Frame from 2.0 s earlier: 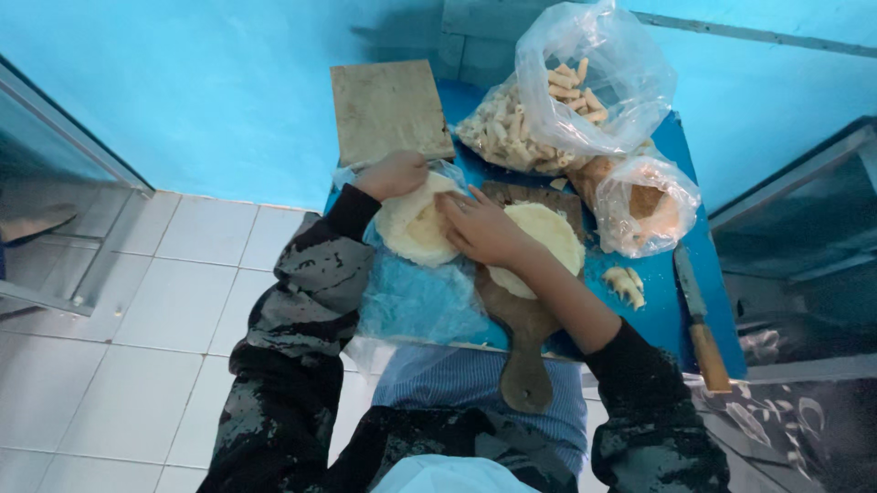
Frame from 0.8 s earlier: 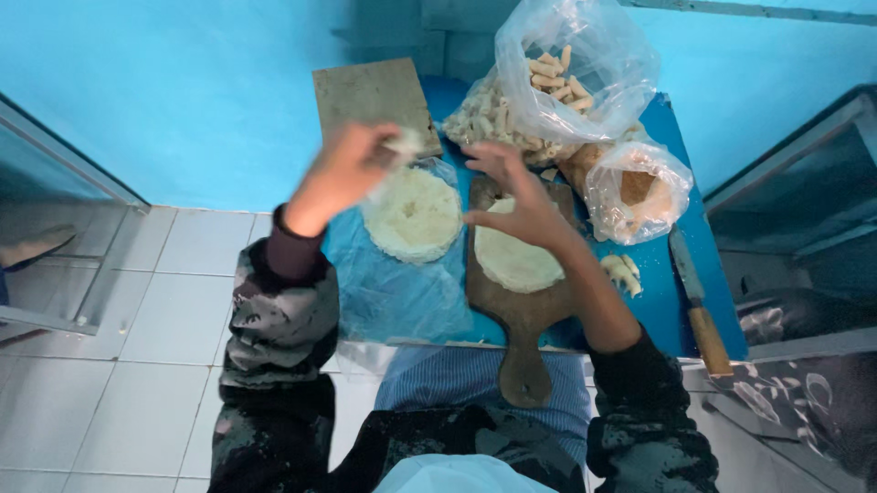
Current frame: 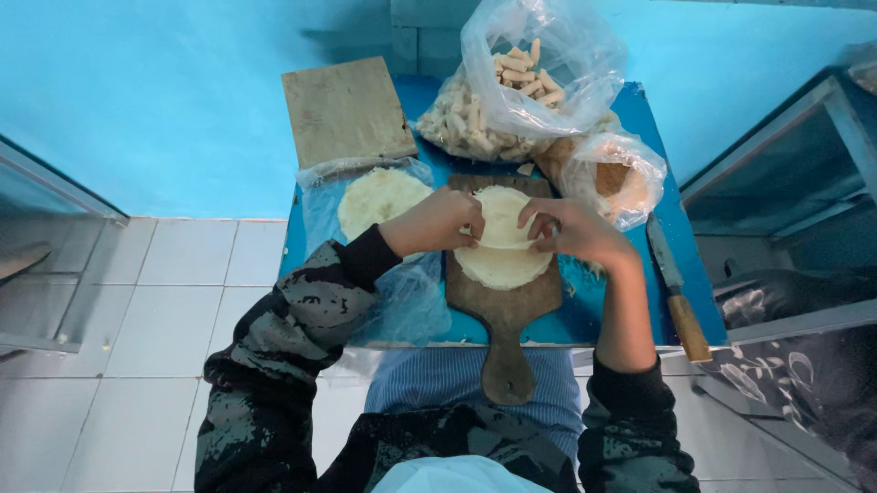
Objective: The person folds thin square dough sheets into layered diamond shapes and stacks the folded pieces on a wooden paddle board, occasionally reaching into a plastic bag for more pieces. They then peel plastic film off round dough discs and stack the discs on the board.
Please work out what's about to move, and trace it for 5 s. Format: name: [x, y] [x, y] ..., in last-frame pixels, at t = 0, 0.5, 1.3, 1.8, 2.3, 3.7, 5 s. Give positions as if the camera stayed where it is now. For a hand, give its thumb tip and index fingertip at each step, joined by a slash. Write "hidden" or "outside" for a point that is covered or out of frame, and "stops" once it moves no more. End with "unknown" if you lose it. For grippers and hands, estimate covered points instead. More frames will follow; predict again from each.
thin round dough sheet: [504, 257] [504, 240] [514, 230] [514, 230] [514, 230] hidden hidden
thin round dough sheet: [381, 205] [381, 205] [394, 221] [371, 184] [376, 181] [504, 223] [511, 237]
left hand: [472, 245]/[472, 240] [459, 245]/[459, 231] [420, 226]/[414, 217] [341, 138]/[337, 154] [384, 184]/[369, 141] [471, 249]/[473, 245] [418, 213]/[413, 210]
right hand: [533, 251]/[524, 229] [552, 266]/[538, 252] [448, 246]/[434, 232] [446, 247]/[427, 228] [442, 248]/[424, 236] [534, 257]/[529, 238] [449, 242]/[427, 216]

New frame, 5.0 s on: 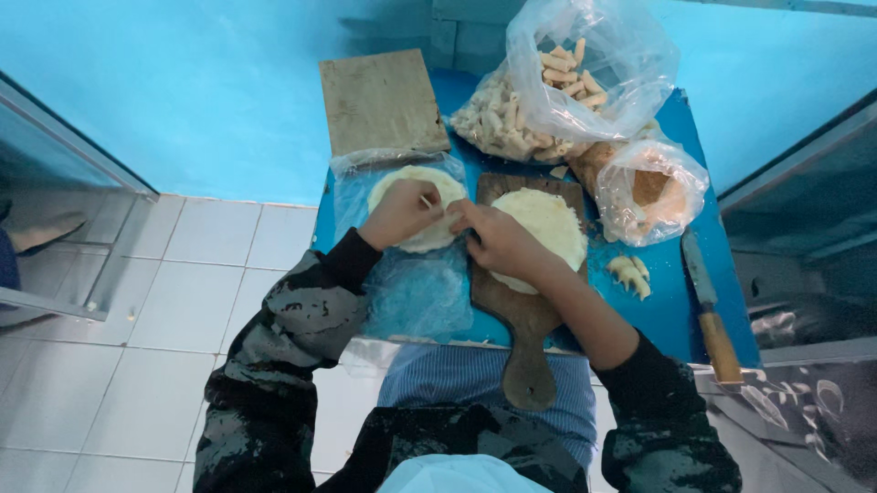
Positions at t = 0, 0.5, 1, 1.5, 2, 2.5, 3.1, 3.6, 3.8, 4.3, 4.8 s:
thin round dough sheet: [418, 207] [397, 177] [437, 181] [471, 262] [484, 264] [519, 264] [572, 358] [560, 187] [536, 233] [536, 239] [540, 251]
thin round dough sheet: hidden hidden hidden hidden hidden [433, 194] [422, 253] stops
left hand: [441, 209]/[437, 205] [360, 136]/[371, 146] [399, 149]/[421, 150] [463, 215]/[467, 182] [477, 208]/[477, 174] [412, 167]/[413, 139] [562, 331]/[576, 265] [521, 207]/[519, 204] [500, 249]/[501, 247] [487, 255]/[486, 256] [453, 303]/[447, 273]
right hand: [471, 240]/[451, 212] [469, 237]/[452, 210] [441, 236]/[444, 220] [477, 253]/[485, 249] [459, 289]/[509, 280] [565, 272]/[589, 271] [568, 282]/[591, 219] [590, 222]/[593, 201] [564, 264]/[556, 253] [570, 284]/[548, 251] [529, 273]/[525, 236]

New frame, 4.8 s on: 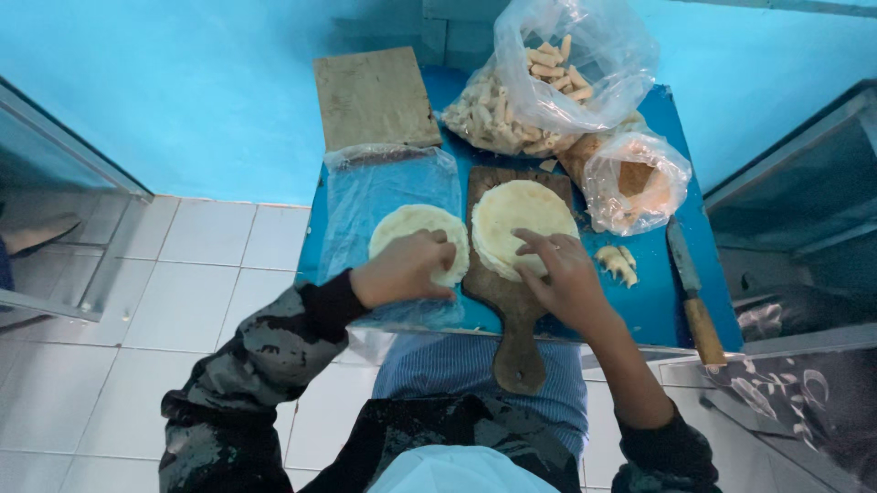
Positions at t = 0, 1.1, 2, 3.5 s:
thin round dough sheet: [418, 240] [490, 201] [476, 218] [541, 255]
thin round dough sheet: hidden [490, 204] [474, 224] [405, 231]
left hand: [446, 297]/[440, 268] [461, 168]/[465, 169] [479, 195]/[475, 178] [515, 242]/[513, 237]
right hand: [521, 267]/[517, 230] [507, 175]/[532, 141] [477, 199]/[499, 156] [563, 241]/[574, 198]

